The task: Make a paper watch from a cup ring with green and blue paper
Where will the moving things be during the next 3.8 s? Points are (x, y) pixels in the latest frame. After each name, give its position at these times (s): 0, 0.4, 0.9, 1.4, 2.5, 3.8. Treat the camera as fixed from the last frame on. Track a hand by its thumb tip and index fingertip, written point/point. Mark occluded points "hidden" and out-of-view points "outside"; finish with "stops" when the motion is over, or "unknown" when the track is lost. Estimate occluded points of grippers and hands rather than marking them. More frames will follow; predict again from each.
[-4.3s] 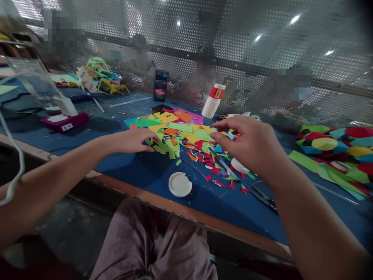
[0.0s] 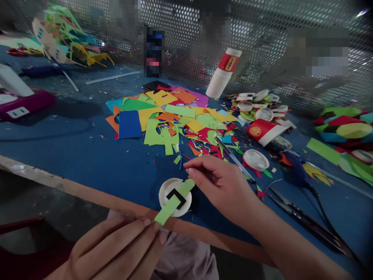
green paper strip with black buckle: (175, 201) (179, 198) (181, 192) (181, 192) (181, 193) (174, 204)
left hand: (139, 247)/(167, 242) (148, 246)/(174, 236) (159, 225)/(168, 211) (184, 208)/(170, 167) (175, 203)/(172, 170) (171, 203)/(173, 170)
right hand: (189, 169)/(182, 172) (195, 170)/(186, 165) (196, 168)/(187, 162) (196, 166)/(187, 159) (196, 168)/(186, 162) (191, 173)/(183, 169)

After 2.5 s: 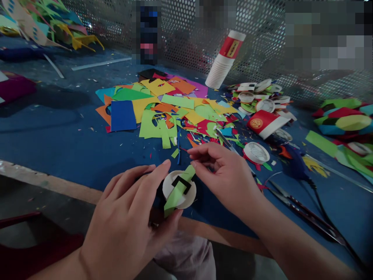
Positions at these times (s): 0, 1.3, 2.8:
green paper strip with black buckle: (180, 189) (172, 200) (179, 188)
left hand: (173, 200)/(170, 165) (169, 200)/(171, 165) (166, 210)/(171, 203)
right hand: (195, 162)/(185, 155) (190, 167)/(181, 163) (196, 166)/(196, 174)

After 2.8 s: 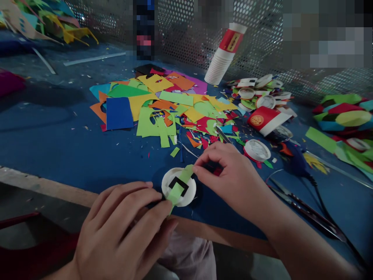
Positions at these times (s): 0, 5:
white paper cup base ring: (179, 187) (171, 209)
green paper strip with black buckle: (178, 188) (154, 213)
right hand: (196, 165)/(196, 173) (170, 218)/(180, 217)

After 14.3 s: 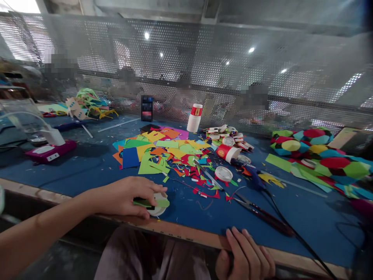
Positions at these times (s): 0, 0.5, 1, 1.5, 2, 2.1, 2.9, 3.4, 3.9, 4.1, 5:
white paper cup base ring: (156, 205) (156, 205) (156, 205) (156, 205) (156, 205) (156, 205) (156, 205) (156, 205) (156, 205) (156, 205) (175, 213)
green paper strip with black buckle: (152, 204) (156, 203) (160, 203) (154, 204) (154, 204) (154, 204) (153, 204) (150, 201) (155, 202) (157, 203) (159, 230)
left hand: (150, 222)/(155, 211) (149, 220)/(165, 209) (147, 218)/(169, 208) (148, 218)/(155, 212) (149, 218)/(155, 211) (149, 219)/(157, 210) (150, 220)/(159, 209) (143, 213)/(152, 207) (142, 222)/(154, 207) (148, 219)/(154, 210) (162, 208)/(160, 216)

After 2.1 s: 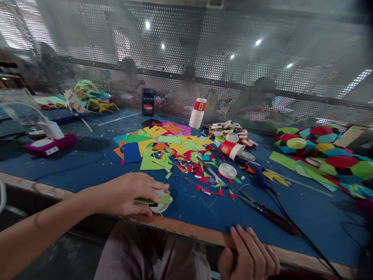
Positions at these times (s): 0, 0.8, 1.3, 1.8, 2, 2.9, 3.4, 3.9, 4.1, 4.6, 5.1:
white paper cup base ring: (159, 201) (159, 201) (159, 201) (159, 201) (159, 201) (179, 210) (179, 215) (178, 219) (177, 222) (178, 221) (179, 226)
green paper strip with black buckle: (157, 200) (156, 200) (153, 197) (158, 198) (160, 199) (163, 228) (189, 200) (188, 204) (188, 206) (190, 206) (193, 205)
left hand: (152, 215)/(159, 206) (152, 216)/(162, 205) (145, 209)/(155, 203) (144, 218)/(156, 203) (151, 215)/(157, 206) (167, 207)/(164, 214) (166, 209)/(160, 221) (163, 215)/(160, 223) (161, 217)/(159, 223) (163, 214)/(163, 224) (161, 225)/(172, 217)
right hand: (229, 245)/(233, 225) (228, 245)/(233, 226) (228, 246)/(231, 228) (228, 245)/(233, 226) (228, 245)/(231, 228) (189, 212)/(185, 208) (189, 216)/(187, 216) (190, 222)/(187, 224) (189, 221)/(187, 224) (190, 220)/(189, 225) (189, 224)/(191, 222)

